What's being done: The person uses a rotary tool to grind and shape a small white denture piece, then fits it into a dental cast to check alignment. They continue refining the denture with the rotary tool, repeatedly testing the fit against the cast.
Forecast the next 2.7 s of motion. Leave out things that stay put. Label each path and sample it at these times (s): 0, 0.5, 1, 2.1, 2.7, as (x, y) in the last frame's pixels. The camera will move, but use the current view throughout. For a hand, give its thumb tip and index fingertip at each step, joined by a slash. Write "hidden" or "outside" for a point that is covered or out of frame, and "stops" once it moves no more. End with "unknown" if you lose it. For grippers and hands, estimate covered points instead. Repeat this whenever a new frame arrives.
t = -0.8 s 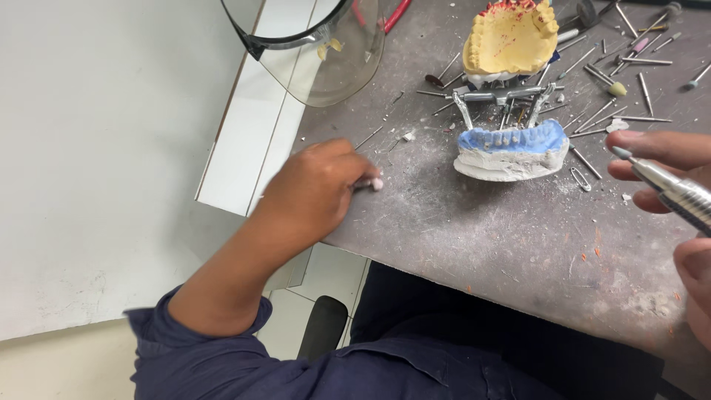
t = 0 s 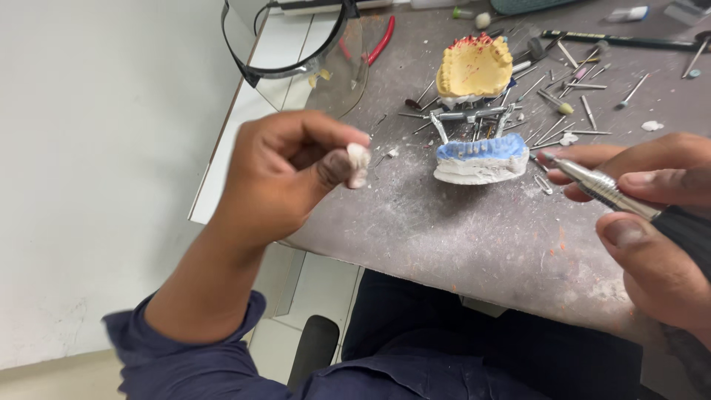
small white denture piece: (358, 164) (499, 137) (495, 184) (509, 190) (507, 188)
silver and black rotary tool: (650, 216) (702, 254) (605, 295) (591, 288) (581, 304)
left hand: (354, 170)/(366, 159) (484, 133)/(504, 124) (492, 182)/(490, 181) (506, 185)/(504, 184) (505, 185)/(503, 181)
right hand: (610, 215)/(611, 177) (642, 240)/(652, 195) (569, 282)/(596, 243) (544, 265)/(567, 237) (572, 279)/(564, 257)

